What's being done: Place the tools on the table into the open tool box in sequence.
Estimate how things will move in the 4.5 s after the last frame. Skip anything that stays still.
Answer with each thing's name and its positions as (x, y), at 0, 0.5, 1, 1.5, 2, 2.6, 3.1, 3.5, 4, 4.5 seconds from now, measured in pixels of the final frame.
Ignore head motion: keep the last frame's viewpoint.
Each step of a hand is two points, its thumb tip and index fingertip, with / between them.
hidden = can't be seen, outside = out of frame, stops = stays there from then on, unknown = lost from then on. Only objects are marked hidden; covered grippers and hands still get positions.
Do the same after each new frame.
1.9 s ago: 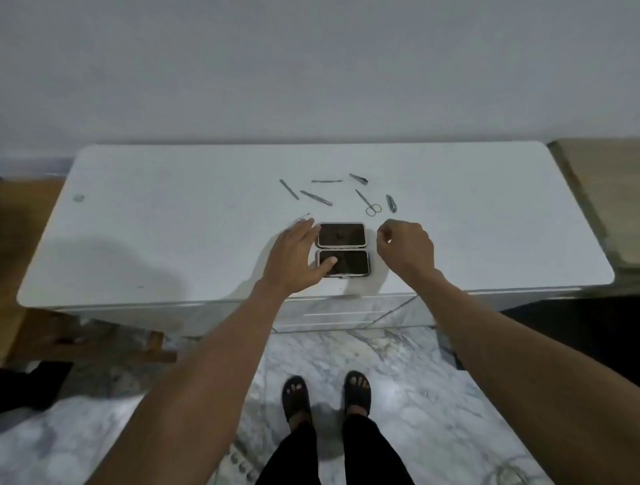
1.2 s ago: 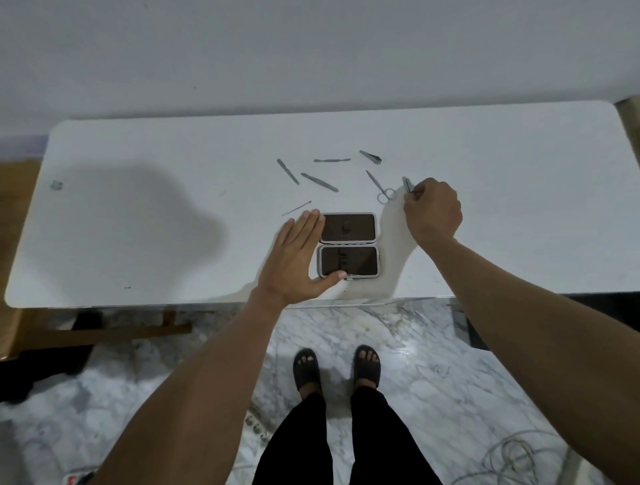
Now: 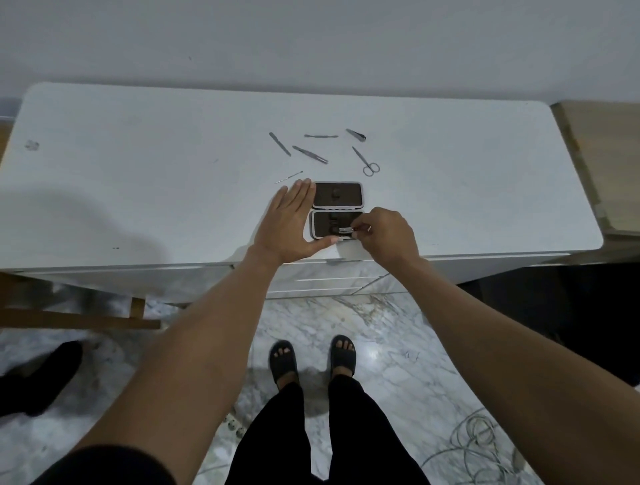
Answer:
large nail clipper: (347, 230) (334, 230) stops
small scissors: (367, 163) (367, 163) (367, 163) (363, 158) (368, 200) (361, 223) (349, 221) (339, 221) stops
right hand: (358, 230)/(353, 225) (346, 231)/(341, 227) (376, 170)/(378, 169) (379, 166)/(380, 169) (386, 200)/(385, 203) (386, 220)/(379, 218) (371, 215)/(367, 214) (359, 218)/(356, 217) (366, 156)/(364, 159) (362, 128)/(361, 132)

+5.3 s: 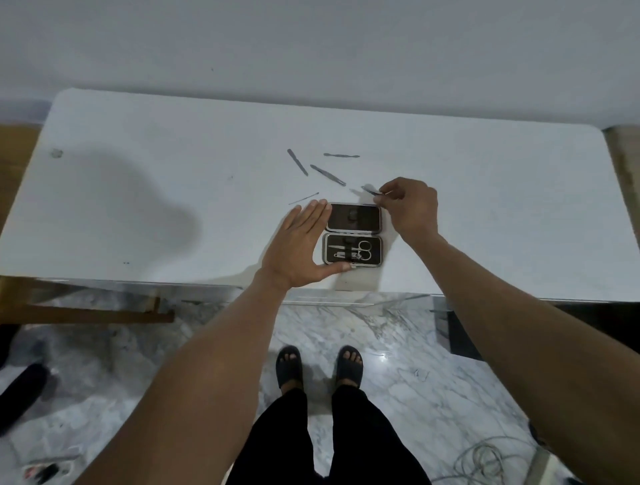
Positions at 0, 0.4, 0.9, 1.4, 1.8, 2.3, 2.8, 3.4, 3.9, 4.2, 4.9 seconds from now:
slanted nail clipper: (374, 192) (383, 236) (358, 241) (348, 242) stops
right hand: (376, 197)/(381, 192) (381, 238)/(382, 230) (369, 243)/(368, 235) (360, 244)/(359, 236) (363, 218)/(364, 213) (349, 178)/(351, 175) (337, 159)/(336, 156) (301, 163)/(305, 163) (309, 172)/(308, 164) (312, 161)/(311, 159) (315, 166)/(314, 168)

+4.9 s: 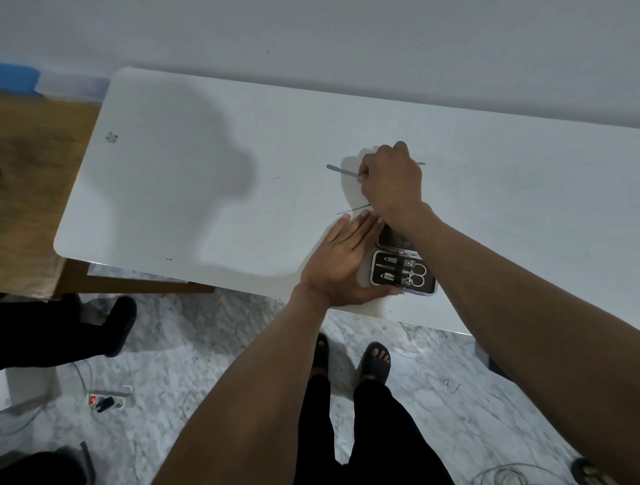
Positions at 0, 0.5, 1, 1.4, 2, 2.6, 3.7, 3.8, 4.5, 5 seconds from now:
flat metal nail file: (345, 171) (343, 159) (385, 185) (435, 246) (421, 242) (420, 242) (419, 241) (420, 241) (417, 241) (409, 239)
right hand: (371, 171)/(369, 172) (378, 166)/(369, 160) (417, 189)/(403, 188) (467, 246)/(454, 245) (439, 250)/(436, 246) (451, 249)/(433, 244) (446, 245)/(437, 243) (449, 248)/(440, 243) (445, 245)/(430, 245) (427, 241)/(414, 237)

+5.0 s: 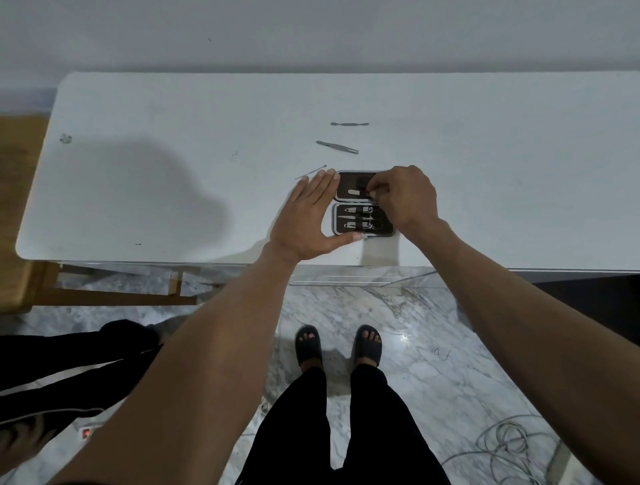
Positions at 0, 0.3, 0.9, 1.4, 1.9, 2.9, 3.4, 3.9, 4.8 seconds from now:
metal tweezers: (338, 147) (338, 147) (335, 145) (349, 145) (390, 187) (360, 186) stops
thin metal ear pick: (312, 172) (312, 172) (312, 172) (312, 172) (312, 172) (312, 172) (312, 172) (318, 162) (324, 157)
right hand: (379, 188)/(368, 188) (368, 191)/(372, 186) (349, 146)/(351, 144) (366, 148)/(365, 146) (410, 188)/(407, 186) (378, 184)/(373, 181) (344, 157)/(341, 156) (333, 149)/(325, 151) (350, 158)/(348, 141)

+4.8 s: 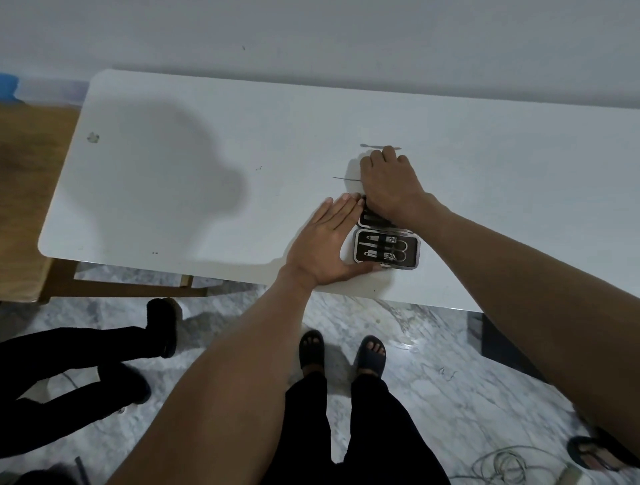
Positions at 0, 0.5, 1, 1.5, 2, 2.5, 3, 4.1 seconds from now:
thin metal ear pick: (350, 179) (350, 182) (366, 180) (411, 205) (410, 209) (396, 207) (407, 211) (387, 208)
right hand: (377, 184)/(377, 165) (378, 191)/(379, 174) (390, 180)/(382, 172) (436, 203)/(427, 203) (438, 210)/(427, 209) (421, 204)/(410, 204) (438, 208)/(422, 207) (409, 199)/(404, 192)

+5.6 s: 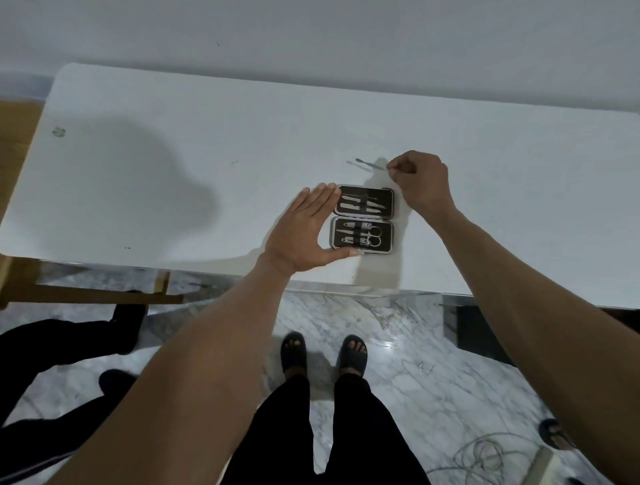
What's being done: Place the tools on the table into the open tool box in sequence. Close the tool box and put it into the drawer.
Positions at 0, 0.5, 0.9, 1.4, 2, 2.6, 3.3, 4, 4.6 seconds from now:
checkered manicure case: (363, 219) (363, 219) (363, 219) (363, 219) (363, 219) (364, 222) (364, 234) (360, 235) (361, 246)
metal cuticle pusher: (373, 165) (385, 194) (383, 195) (362, 194) (361, 194) hidden hidden hidden hidden
left hand: (356, 247)/(332, 187) (357, 249)/(332, 188) (356, 249)/(333, 187) (356, 248)/(332, 187) (356, 246)/(328, 184) (355, 245)/(321, 184) (349, 232)/(326, 189) (349, 241)/(341, 208) (319, 323)/(308, 286)
right hand: (395, 171)/(389, 169) (410, 193)/(402, 192) (407, 193)/(398, 192) (384, 195)/(376, 193) (395, 190)/(389, 185) (399, 203)/(393, 198) (380, 245)/(386, 227) (367, 242)/(381, 219) (375, 325)/(391, 295)

